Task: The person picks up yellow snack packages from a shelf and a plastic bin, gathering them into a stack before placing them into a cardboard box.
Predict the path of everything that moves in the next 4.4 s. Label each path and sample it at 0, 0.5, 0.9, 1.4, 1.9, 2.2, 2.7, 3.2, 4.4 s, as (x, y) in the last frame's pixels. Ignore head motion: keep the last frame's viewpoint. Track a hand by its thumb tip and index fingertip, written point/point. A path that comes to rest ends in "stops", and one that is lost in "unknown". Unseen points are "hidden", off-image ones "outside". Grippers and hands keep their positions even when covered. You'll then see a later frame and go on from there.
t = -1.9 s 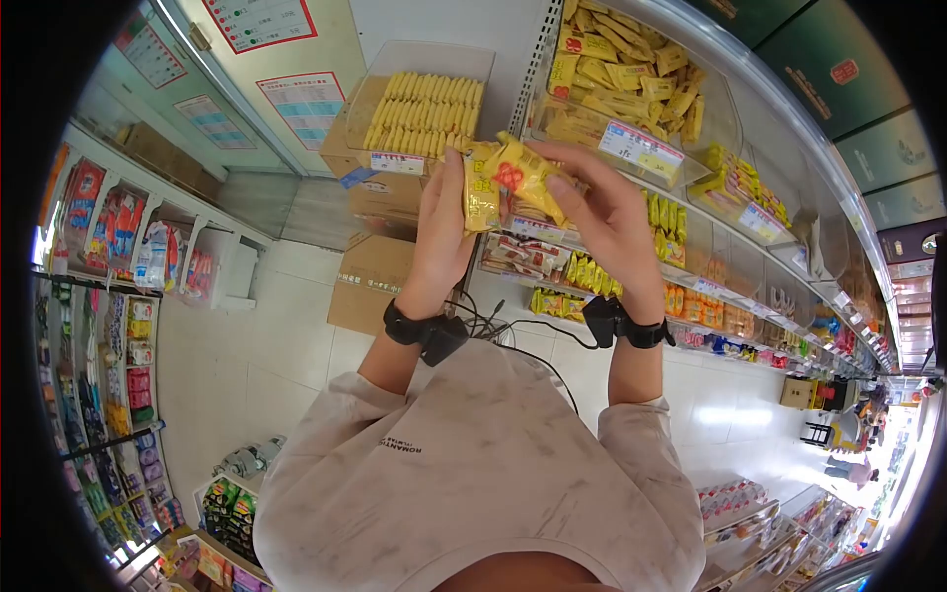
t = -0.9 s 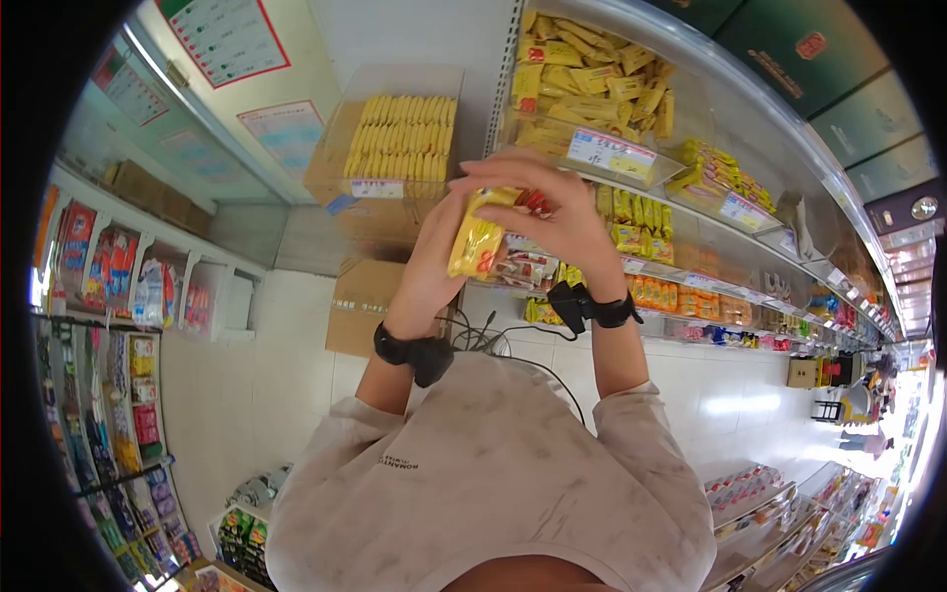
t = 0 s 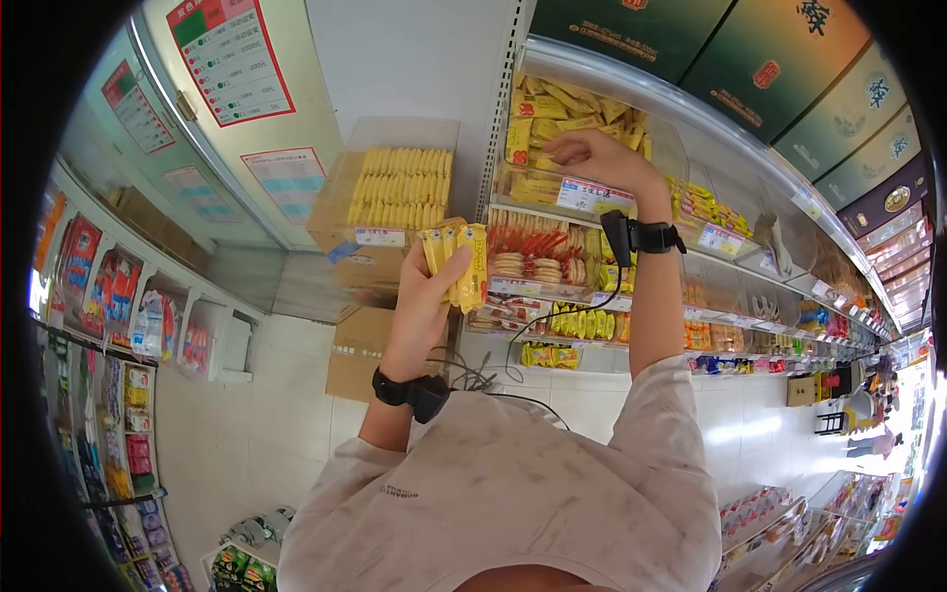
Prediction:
stack of yellow snack packets: (456, 262) (438, 250) (466, 254) (468, 268) (449, 275) (446, 274) (450, 274) (463, 258) (498, 263)
yellow snack packet: hidden (548, 179) (540, 260) (489, 267) hidden hidden hidden hidden hidden
yellow snack packet: hidden hidden hidden hidden hidden hidden (572, 134) (607, 156) (531, 248)
left hand: (458, 245)/(461, 231) (425, 233)/(437, 219) (451, 240)/(471, 226) (465, 249)/(473, 222) (459, 272)/(445, 225) (455, 273)/(438, 233) (455, 268)/(440, 234) (467, 253)/(455, 228) (519, 259)/(472, 233)
right hand: (557, 168)/(552, 151) (549, 223)/(561, 196) (544, 262)/(558, 220) (494, 249)/(499, 231) (468, 260)/(468, 241) (578, 167)/(574, 155) (590, 141)/(595, 132) (633, 179)/(611, 168) (542, 263)/(533, 245)

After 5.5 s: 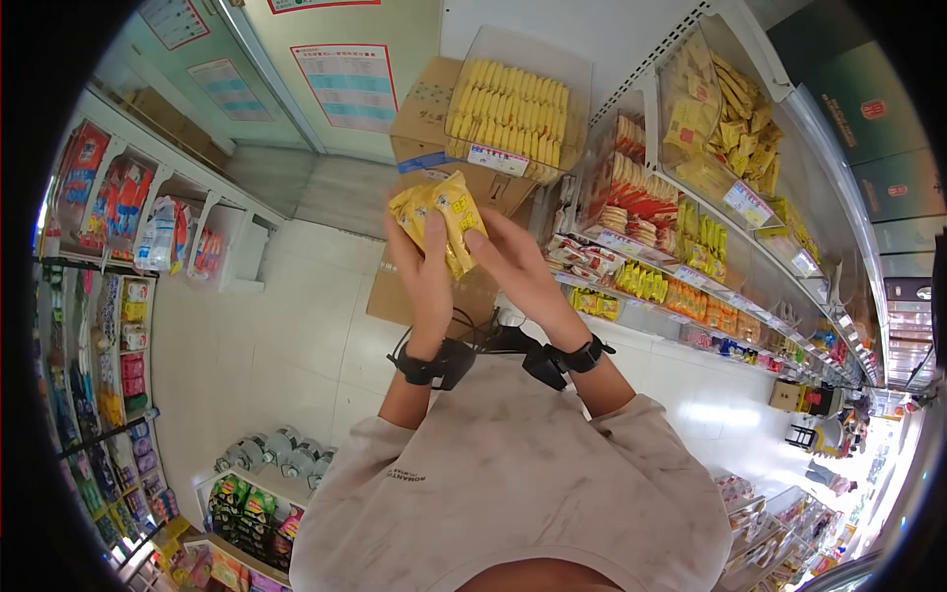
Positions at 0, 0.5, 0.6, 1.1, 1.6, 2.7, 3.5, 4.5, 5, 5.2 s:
stack of yellow snack packets: (440, 222) (459, 192) (472, 185) (512, 161) (527, 139) (497, 119) (485, 58) stops
left hand: (423, 214)/(400, 186) (435, 185)/(408, 155) (445, 176)/(429, 146) (487, 145)/(501, 134) (510, 129)/(496, 126) (517, 104)/(499, 97) (505, 135)/(495, 138) stops
right hand: (468, 238)/(455, 211) (487, 218)/(471, 179) (499, 212)/(491, 163) (530, 181)/(521, 143) (523, 157)/(541, 123) (493, 147)/(529, 94) (471, 64)/(516, 60) (472, 72)/(476, 54) (475, 80)/(485, 57) (481, 75)/(497, 56)

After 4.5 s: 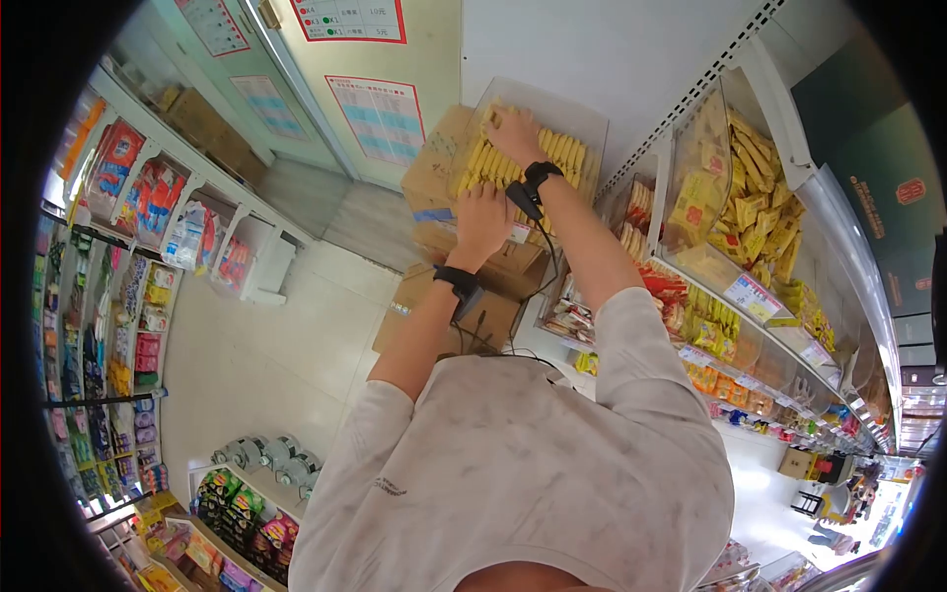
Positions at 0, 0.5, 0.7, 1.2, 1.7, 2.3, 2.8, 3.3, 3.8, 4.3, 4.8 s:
right hand: (484, 128)/(491, 108) (486, 137)/(499, 111) (493, 132)/(511, 111) (487, 136)/(500, 115) (492, 130)/(527, 117) (499, 135)/(521, 125) (510, 131)/(528, 118) (497, 126)/(511, 113) (506, 120)/(512, 105) (511, 140)/(518, 133) (530, 144)/(528, 125)

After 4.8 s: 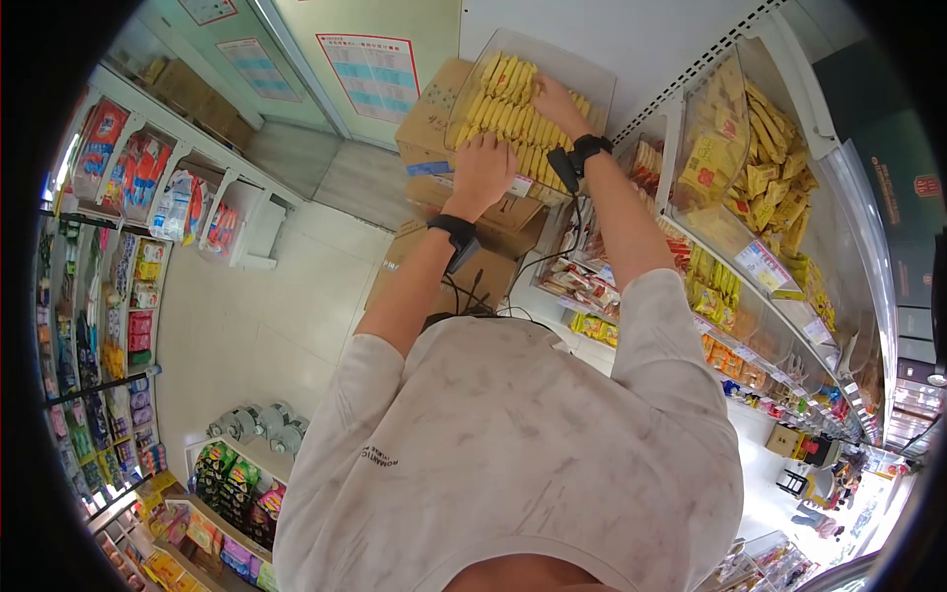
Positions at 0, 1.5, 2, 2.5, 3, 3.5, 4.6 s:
stack of yellow snack packets: hidden hidden hidden (829, 257) (772, 286) (743, 287) (697, 274)
left hand: (510, 151)/(501, 155) (528, 145)/(525, 137) (684, 281)/(686, 270) (702, 279)/(701, 273) (742, 295)/(743, 238) (714, 277)/(717, 252) (698, 282)/(700, 254)
right hand: (533, 98)/(531, 79) (802, 292)/(800, 271) (779, 242)/(775, 238) (828, 279)/(836, 266) (782, 313)/(801, 286) (770, 309)/(793, 285) (815, 241)/(827, 230)

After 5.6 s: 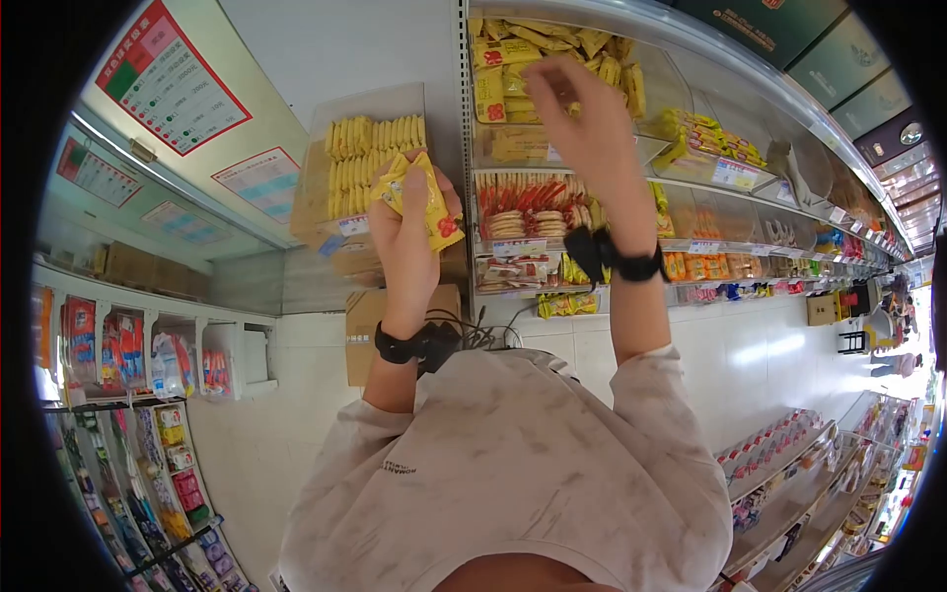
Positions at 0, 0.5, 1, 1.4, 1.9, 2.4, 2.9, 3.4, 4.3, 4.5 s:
yellow snack packet: hidden (506, 64) (441, 205) hidden hidden hidden hidden hidden hidden hidden
yellow snack packet: hidden hidden hidden hidden hidden hidden (504, 95) (434, 179) hidden hidden
left hand: (414, 170)/(424, 153) (425, 179)/(419, 170) (420, 167)/(427, 152) (422, 187)/(402, 159) (433, 190)/(412, 167) (410, 183)/(427, 178) (398, 183)/(425, 180) (370, 179)/(403, 173) (397, 185)/(400, 175) (394, 182)/(399, 172)
right hand: (534, 94)/(528, 79) (512, 87)/(514, 75) (444, 222)/(461, 196) (442, 220)/(458, 199) (551, 113)/(557, 101) (531, 119)/(538, 111) (529, 109)/(531, 90) (434, 228)/(460, 180) (530, 109)/(545, 121) (545, 112)/(543, 109)

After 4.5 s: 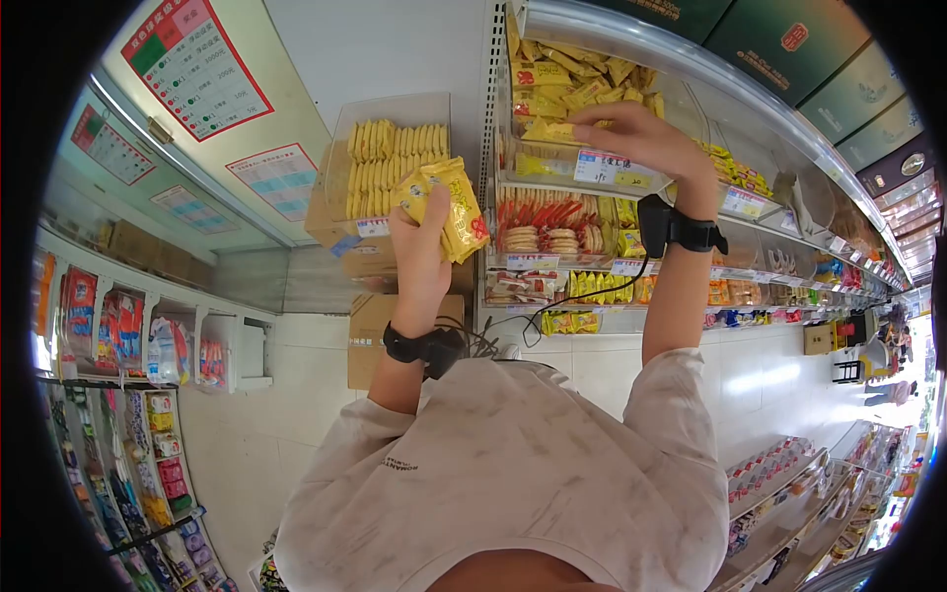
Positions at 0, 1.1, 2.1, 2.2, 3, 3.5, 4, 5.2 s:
stack of yellow snack packets: (447, 207) (473, 209) (468, 218) (468, 217) (482, 208) (481, 214) (461, 232) (329, 261)
yellow snack packet: (552, 133) (490, 207) hidden hidden hidden hidden hidden hidden
yellow snack packet: hidden hidden (607, 122) (608, 120) (555, 192) (549, 224) (498, 230) hidden
left hand: (429, 186)/(432, 178) (453, 182)/(478, 171) (464, 207)/(450, 167) (461, 207)/(448, 168) (487, 193)/(476, 170) (490, 201)/(481, 175) (470, 219)/(461, 188) (328, 248)/(315, 224)
right hand: (576, 134)/(572, 130) (498, 248)/(484, 198) (616, 114)/(622, 105) (622, 119)/(626, 106) (580, 222)/(574, 156) (577, 208)/(571, 172) (499, 218)/(501, 181) (350, 255)/(356, 232)

